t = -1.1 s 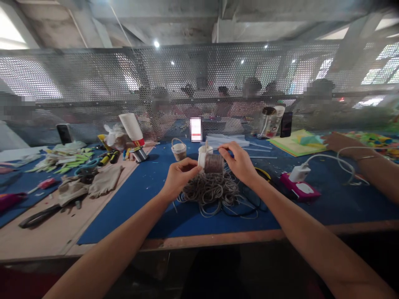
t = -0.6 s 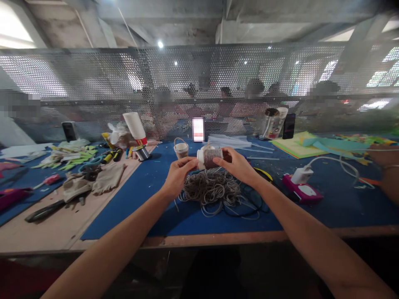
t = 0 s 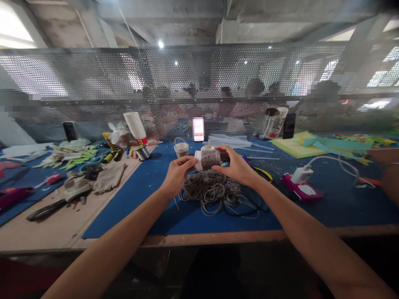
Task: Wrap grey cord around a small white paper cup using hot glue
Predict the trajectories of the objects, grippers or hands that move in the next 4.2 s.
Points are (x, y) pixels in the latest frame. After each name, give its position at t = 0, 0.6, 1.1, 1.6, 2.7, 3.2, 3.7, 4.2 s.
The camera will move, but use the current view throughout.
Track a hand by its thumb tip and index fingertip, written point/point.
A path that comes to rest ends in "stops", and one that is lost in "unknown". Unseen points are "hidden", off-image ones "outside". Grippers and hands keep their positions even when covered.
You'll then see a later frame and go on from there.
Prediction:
small white paper cup wrapped in grey cord: (208, 159) (211, 161) (213, 166) stops
left hand: (198, 160)/(198, 161) (202, 165)/(202, 165) (206, 168)/(204, 169) stops
right hand: (213, 168)/(214, 149) (216, 160)/(213, 160) (218, 158)/(215, 159) (219, 157)/(215, 159) stops

